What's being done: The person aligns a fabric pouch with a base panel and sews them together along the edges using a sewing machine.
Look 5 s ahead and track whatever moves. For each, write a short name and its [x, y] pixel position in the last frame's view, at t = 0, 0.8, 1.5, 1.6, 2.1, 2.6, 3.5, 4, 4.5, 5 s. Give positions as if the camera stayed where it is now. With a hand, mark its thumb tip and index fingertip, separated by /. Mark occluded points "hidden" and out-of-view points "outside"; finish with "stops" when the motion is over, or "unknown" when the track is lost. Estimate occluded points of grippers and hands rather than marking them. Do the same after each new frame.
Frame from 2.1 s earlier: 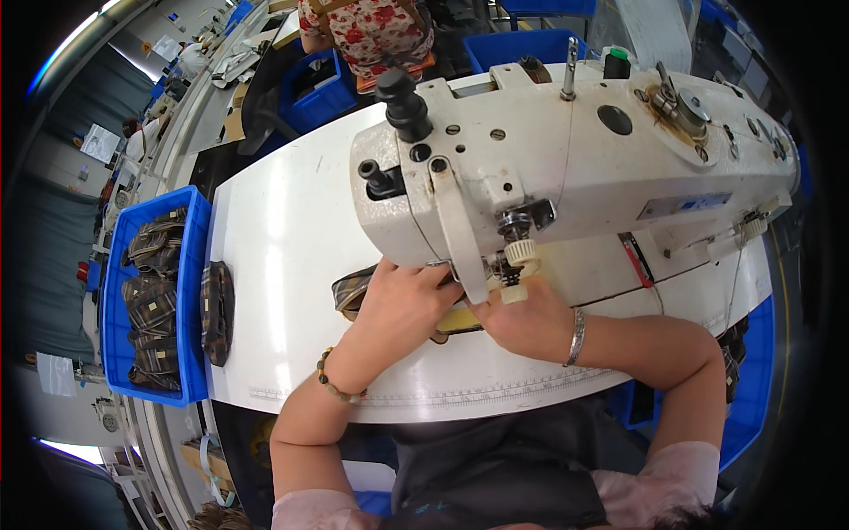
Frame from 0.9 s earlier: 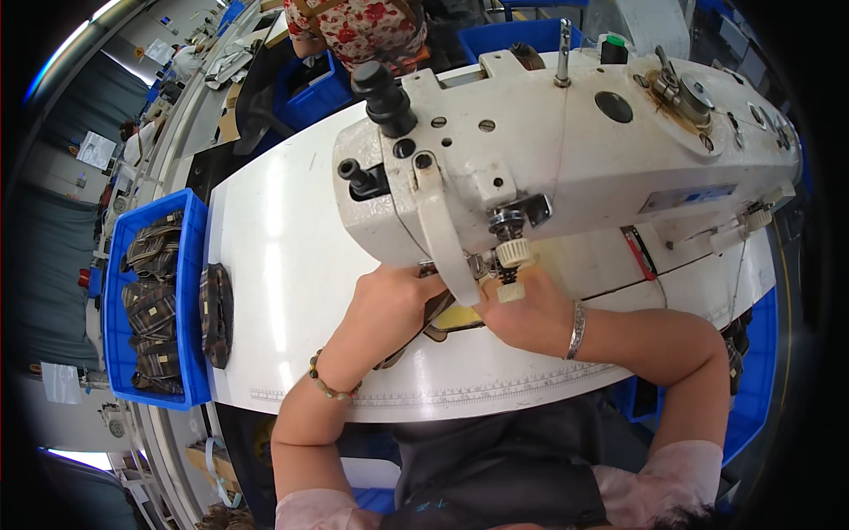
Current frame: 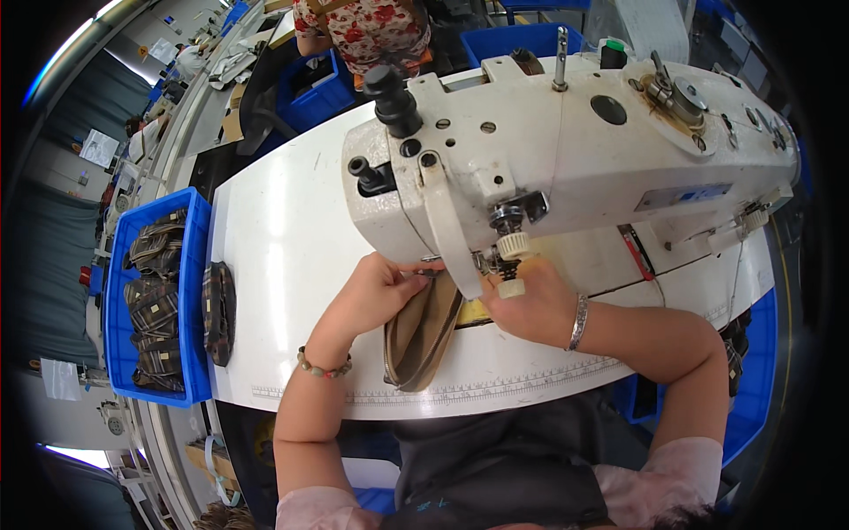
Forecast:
brown plaid fabric pouch with base panel: [423, 327] [435, 337] [442, 341] [443, 343] [455, 338] [456, 320] [439, 300] [432, 282] stops
left hand: [430, 284]/[442, 264] [439, 301]/[462, 282] [448, 300]/[463, 277] [447, 312]/[466, 291] [462, 320]/[474, 304] [457, 316]/[462, 307] [453, 331]/[468, 316] [459, 317]/[469, 301] [461, 312]/[473, 289] [451, 321]/[460, 282]
right hand: [486, 304]/[477, 293] [473, 327]/[490, 315] [475, 341]/[481, 331] [477, 351]/[480, 337] [486, 365]/[487, 345] [492, 344]/[498, 333] [489, 370]/[486, 349] [492, 354]/[485, 332] [493, 335]/[495, 327] [489, 335]/[495, 328]

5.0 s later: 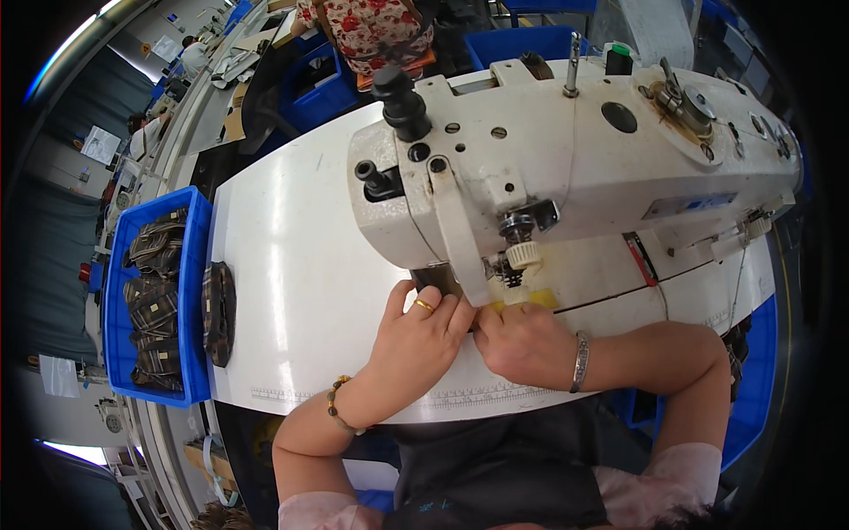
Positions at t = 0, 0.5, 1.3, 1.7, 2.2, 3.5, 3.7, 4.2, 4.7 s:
brown plaid fabric pouch with base panel: [435, 280] [430, 279] [444, 274] [456, 276] [454, 283] [452, 278] [453, 277] [455, 277] [468, 281]
left hand: [453, 325]/[463, 286] [445, 322]/[461, 302] [453, 315]/[471, 296] [453, 294]/[464, 274] [440, 292]/[454, 277] [445, 275]/[455, 265] [445, 274]/[456, 265] [450, 273]/[457, 266] [452, 289]/[470, 276]
right hand: [491, 340]/[498, 333] [491, 337]/[490, 325] [490, 334]/[489, 322] [495, 316]/[474, 285] [495, 308]/[474, 281] [482, 277]/[460, 261] [486, 272]/[462, 254] [489, 273]/[467, 252] [499, 292]/[484, 275]

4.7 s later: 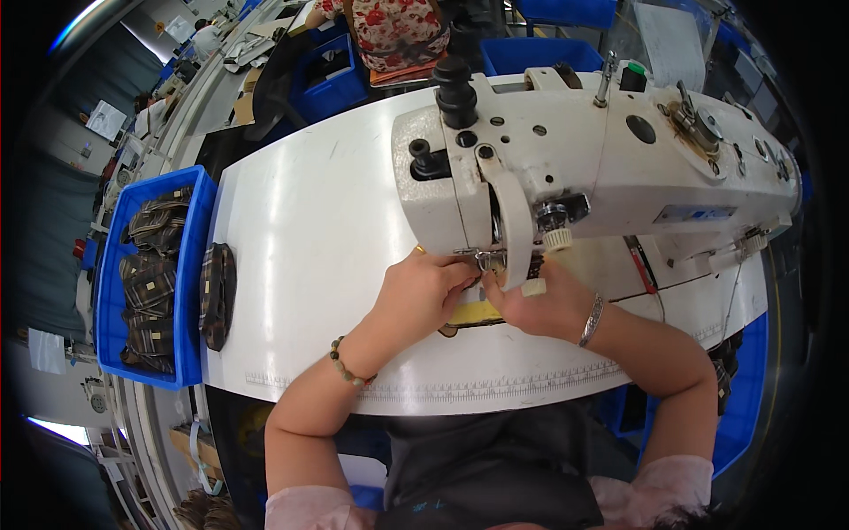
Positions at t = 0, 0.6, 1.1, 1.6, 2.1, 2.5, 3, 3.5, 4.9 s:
brown plaid fabric pouch with base panel: [471, 278] hidden hidden hidden hidden [451, 271] [406, 215] [399, 218] [399, 230]
left hand: [457, 284]/[474, 272] [464, 284]/[460, 279] [463, 279]/[456, 272] [468, 282]/[456, 284] [460, 276]/[451, 281] [432, 287]/[444, 269] [445, 272]/[452, 263] [446, 280]/[455, 275] [447, 279]/[463, 265]
right hand: [499, 291]/[485, 274] [501, 300]/[501, 292] [493, 313]/[498, 310] [495, 316]/[502, 313] [491, 302]/[478, 281] [488, 284]/[500, 283] [490, 286]/[479, 275] [490, 276]/[490, 272] [488, 278]/[491, 276]

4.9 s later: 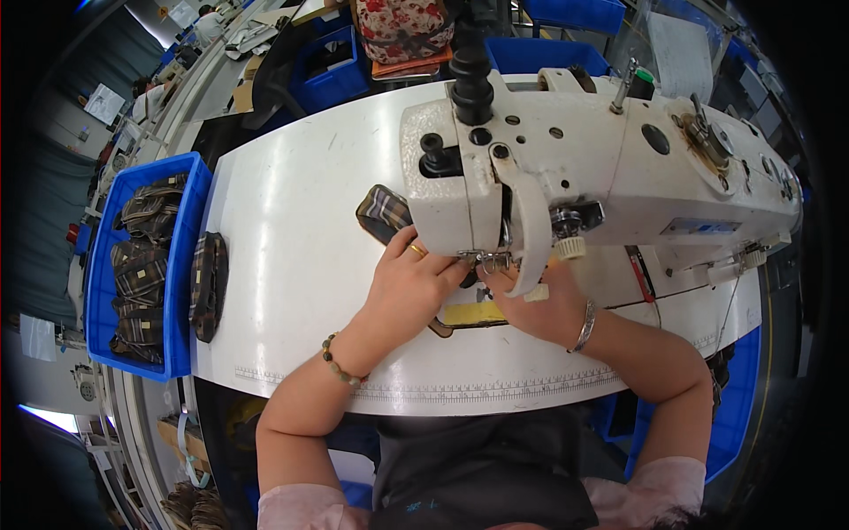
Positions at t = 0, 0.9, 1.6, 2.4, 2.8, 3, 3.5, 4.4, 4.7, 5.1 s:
brown plaid fabric pouch with base panel: [401, 225] [399, 222] [402, 221] [395, 229] [387, 243] [387, 246] [385, 252] [376, 261] [366, 265] [357, 272]
left hand: [448, 277]/[465, 264] [446, 277]/[461, 261] [450, 277]/[469, 261] [450, 279]/[464, 260] [442, 282]/[460, 263] [441, 284]/[459, 265] [450, 292]/[460, 277] [442, 292]/[461, 271] [441, 283]/[452, 271] [440, 285]/[451, 279]
right hand: [490, 278]/[492, 276] [486, 276]/[491, 277] [493, 280]/[490, 281] [496, 288]/[482, 272] [496, 291]/[509, 287] [502, 291]/[515, 288] [486, 291]/[505, 296] [491, 317]/[494, 317] [490, 316]/[492, 312] [490, 305]/[480, 278]

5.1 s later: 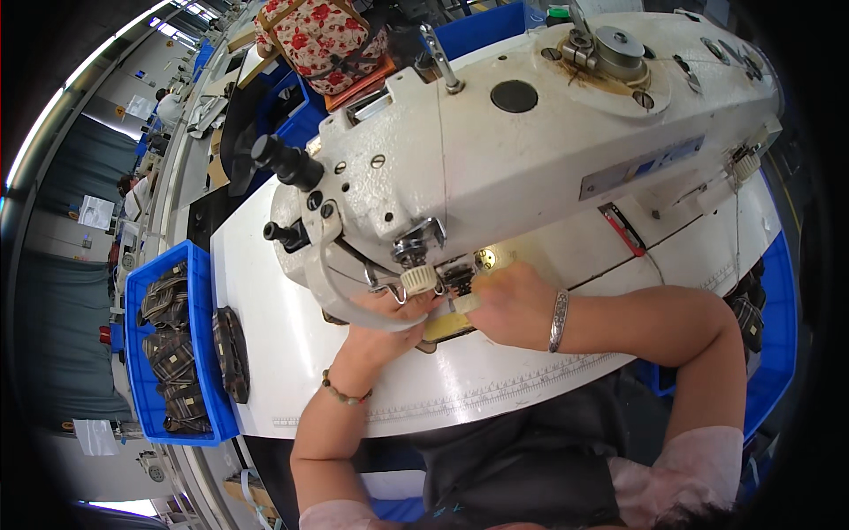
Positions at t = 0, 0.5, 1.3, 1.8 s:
brown plaid fabric pouch with base panel: [340, 313] [350, 304] [353, 279] [358, 280]
right hand: [475, 308]/[458, 284] [461, 297]/[478, 289] [453, 283]/[474, 280] [456, 280]/[465, 276]

